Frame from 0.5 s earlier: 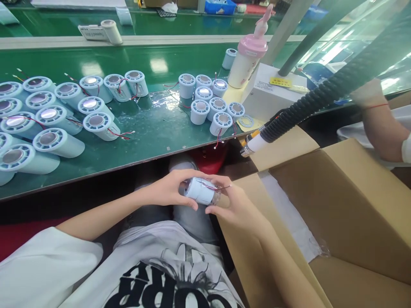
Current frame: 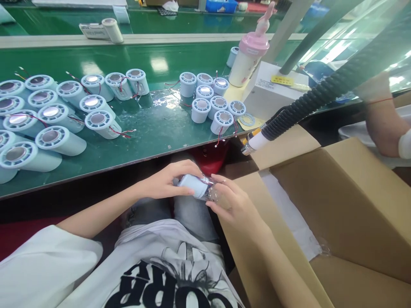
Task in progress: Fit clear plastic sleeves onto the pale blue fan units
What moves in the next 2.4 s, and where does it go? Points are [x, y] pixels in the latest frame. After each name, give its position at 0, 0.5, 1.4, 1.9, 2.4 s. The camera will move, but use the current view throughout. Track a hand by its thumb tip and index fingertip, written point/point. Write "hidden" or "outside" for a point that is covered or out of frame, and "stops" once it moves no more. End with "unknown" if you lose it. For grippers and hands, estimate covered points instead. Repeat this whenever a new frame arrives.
pale blue fan unit: [192, 186] [199, 185] [201, 191] [204, 197] [204, 197]
clear plastic sleeve: [215, 194] [209, 187] [207, 193] [213, 198] [211, 199]
left hand: [195, 194]/[205, 181] [199, 202]/[207, 177] [195, 210]/[210, 175] [193, 216]/[214, 180] [193, 215]/[214, 180]
right hand: [210, 201]/[207, 189] [214, 182]/[213, 190] [210, 208]/[212, 187] [215, 209]/[216, 187] [219, 190]/[215, 191]

